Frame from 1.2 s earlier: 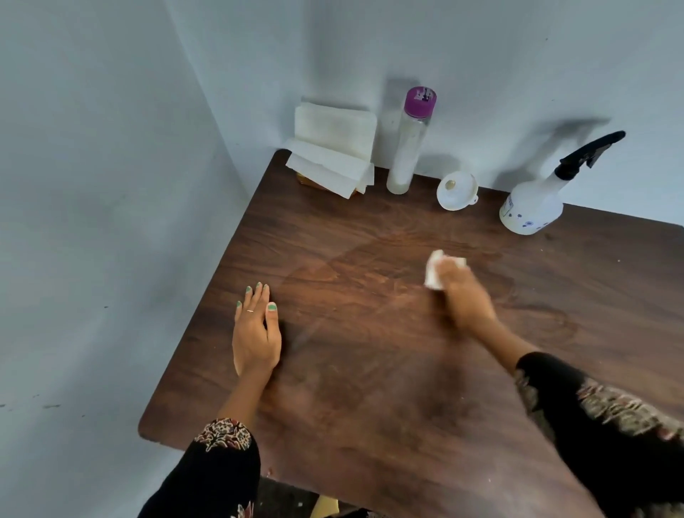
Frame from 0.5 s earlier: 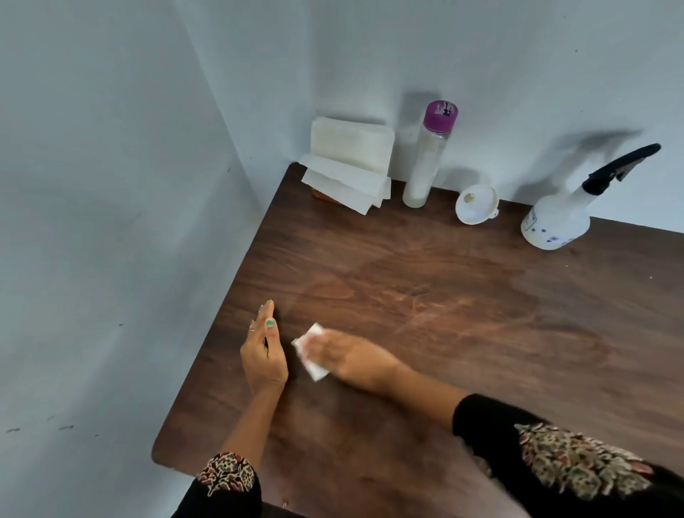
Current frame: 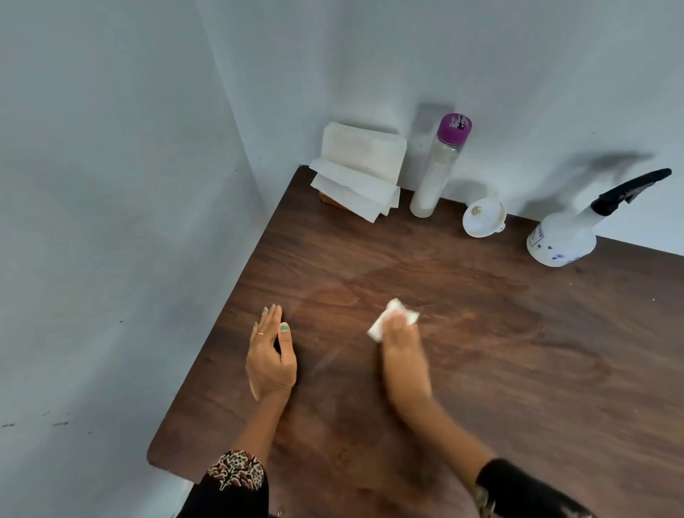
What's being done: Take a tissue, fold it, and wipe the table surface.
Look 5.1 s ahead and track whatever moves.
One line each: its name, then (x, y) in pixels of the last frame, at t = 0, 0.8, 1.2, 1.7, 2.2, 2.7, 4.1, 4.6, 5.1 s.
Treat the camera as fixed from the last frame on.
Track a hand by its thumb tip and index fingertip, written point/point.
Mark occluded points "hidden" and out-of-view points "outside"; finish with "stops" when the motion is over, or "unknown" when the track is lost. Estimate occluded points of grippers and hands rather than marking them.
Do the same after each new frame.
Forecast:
folded white tissue: (392, 319) (389, 354) (395, 339) (405, 367) (436, 352) (512, 264) (313, 343) (475, 273) (290, 433)
left hand: (281, 323)/(279, 307) (387, 337)/(392, 339) (388, 340)/(390, 326) (394, 351)/(400, 347) (404, 354)/(404, 344) (280, 325)/(263, 299) (274, 329)/(265, 302) stops
right hand: (394, 338)/(396, 317) (403, 344)/(383, 332) (399, 345)/(397, 332) (418, 354)/(408, 354) (431, 348)/(437, 345) (525, 277)/(517, 275) (308, 355)/(311, 354) (477, 284)/(468, 271) (300, 449)/(297, 450)

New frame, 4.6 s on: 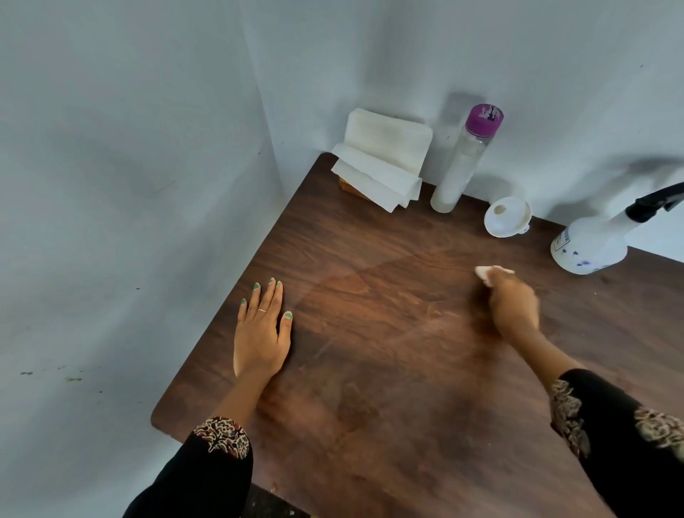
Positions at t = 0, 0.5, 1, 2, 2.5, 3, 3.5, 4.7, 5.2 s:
folded white tissue: (493, 273) (291, 414) (474, 302) (391, 386) (495, 354) (338, 493) (466, 370) (495, 403) (649, 438)
left hand: (287, 311)/(278, 283) (286, 313)/(277, 285) (288, 312)/(278, 285) (299, 317)/(278, 288) (302, 334)/(280, 306) (304, 334)/(282, 306) (465, 357)/(471, 364) (483, 394)/(488, 389) (650, 437)/(641, 430)
right hand: (494, 285)/(485, 271) (299, 430)/(295, 432) (456, 316)/(452, 316) (371, 419)/(364, 397) (486, 365)/(478, 359) (364, 465)/(354, 468) (474, 363)/(465, 356) (493, 402)/(498, 387) (642, 446)/(659, 448)

